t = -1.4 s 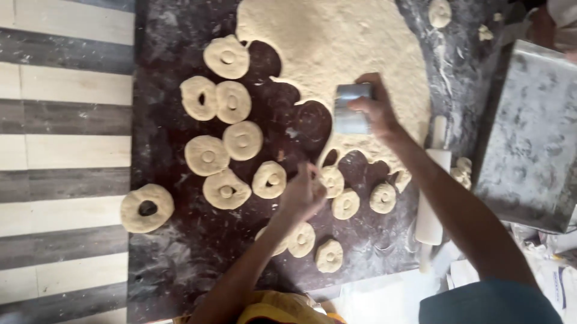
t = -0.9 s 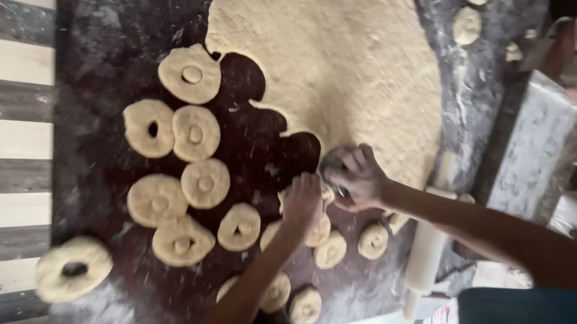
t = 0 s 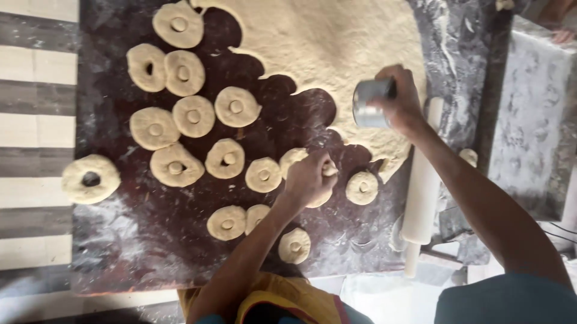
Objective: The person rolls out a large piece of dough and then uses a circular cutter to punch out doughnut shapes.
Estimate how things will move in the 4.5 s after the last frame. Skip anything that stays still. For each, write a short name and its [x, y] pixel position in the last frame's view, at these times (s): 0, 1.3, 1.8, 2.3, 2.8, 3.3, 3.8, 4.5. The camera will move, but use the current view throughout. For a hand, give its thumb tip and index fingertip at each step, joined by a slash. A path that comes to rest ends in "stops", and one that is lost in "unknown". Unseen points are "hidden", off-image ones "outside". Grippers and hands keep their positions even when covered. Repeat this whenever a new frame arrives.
metal doughnut cutter: [372, 103] [404, 140] [375, 147] [355, 145] [403, 153] [387, 155] [377, 166] [361, 166]
bunch of dough scraps: [329, 168] [355, 186] [360, 179] [368, 211] [350, 183] [354, 202] [354, 206] [343, 186]
raw doughnut: hidden hidden hidden [351, 144] [351, 161] stops
left hand: [336, 175]/[328, 164] [360, 196]/[351, 181] [360, 191]/[356, 171] [366, 220]/[362, 204] [353, 190]/[337, 162] [354, 207]/[348, 201] [355, 210]/[352, 203] [341, 182]/[331, 168]
right hand: [363, 104]/[370, 81] [399, 138]/[403, 122] [378, 191]/[364, 169] [361, 129]/[365, 127] [421, 149]/[410, 133] [377, 169]/[396, 132] [376, 161]/[377, 140] [364, 155]/[368, 135]

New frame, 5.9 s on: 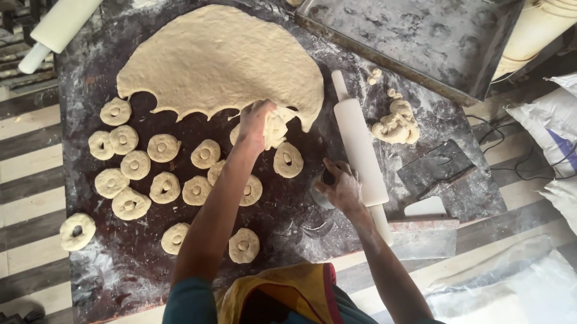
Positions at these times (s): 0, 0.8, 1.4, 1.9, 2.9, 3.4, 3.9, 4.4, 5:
metal doughnut cutter: [325, 189] [328, 216] [337, 192] [343, 176] [94, 90] [128, 83] [124, 80] [123, 73] [143, 73]
bunch of dough scraps: [274, 124] [423, 109] [391, 141] [435, 124] stops
left hand: [275, 105]/[274, 107] [448, 128]/[432, 96] [388, 153]/[379, 142] [221, 167]/[228, 155] [85, 105]/[86, 108] [67, 120]/[68, 119] [118, 98]/[116, 92] [117, 98]/[118, 100] [132, 107]/[127, 103]
right hand: [313, 186]/[326, 159] [322, 196]/[326, 168] [304, 210]/[321, 184] [333, 204]/[337, 178] [102, 104]/[85, 87] [117, 79]/[128, 69] [130, 92]/[116, 71] [129, 82]/[117, 66] [143, 80]/[138, 63]

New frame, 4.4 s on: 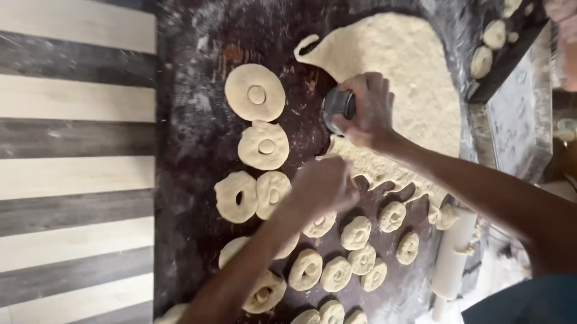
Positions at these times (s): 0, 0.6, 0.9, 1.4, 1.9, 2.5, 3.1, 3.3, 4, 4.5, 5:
metal doughnut cutter: [339, 110] [382, 148] [341, 166] [345, 135] [406, 178] [371, 172] [411, 175] [398, 190] [343, 170] [379, 172] [375, 222]
bunch of dough scraps: hidden hidden hidden [355, 207] [353, 205] [362, 222] [342, 237] [337, 222] [352, 217] [353, 249] [351, 233]
left hand: [347, 185]/[340, 180] [329, 173]/[321, 159] [327, 171]/[325, 147] [353, 211]/[350, 202] [355, 221]/[350, 195] [360, 229]/[358, 218] [346, 249]/[339, 222] [347, 236]/[336, 208] [356, 228]/[344, 226] [356, 252]/[353, 251] [355, 242]/[345, 227]
right hand: [334, 124]/[340, 96] [374, 154]/[385, 128] [343, 179]/[340, 153] [341, 130]/[352, 107] [394, 182]/[406, 160] [364, 185]/[368, 166] [430, 158]/[414, 149] [398, 185]/[407, 165] [336, 182]/[339, 165] [382, 162]/[375, 148] [367, 230]/[377, 212]

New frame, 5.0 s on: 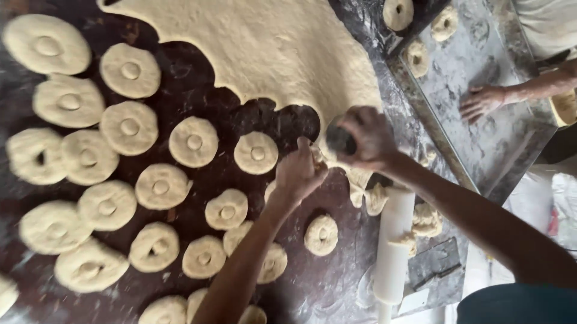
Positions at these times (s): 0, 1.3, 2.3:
metal doughnut cutter: [342, 138] [382, 160] [348, 155]
bunch of dough scraps: [317, 157] [343, 189] [345, 256]
left hand: [323, 166]/[310, 151] [345, 195]/[338, 179] [348, 271]/[344, 254]
right hand: [336, 151]/[341, 124] [376, 164]/[385, 142] [349, 139]/[355, 131]

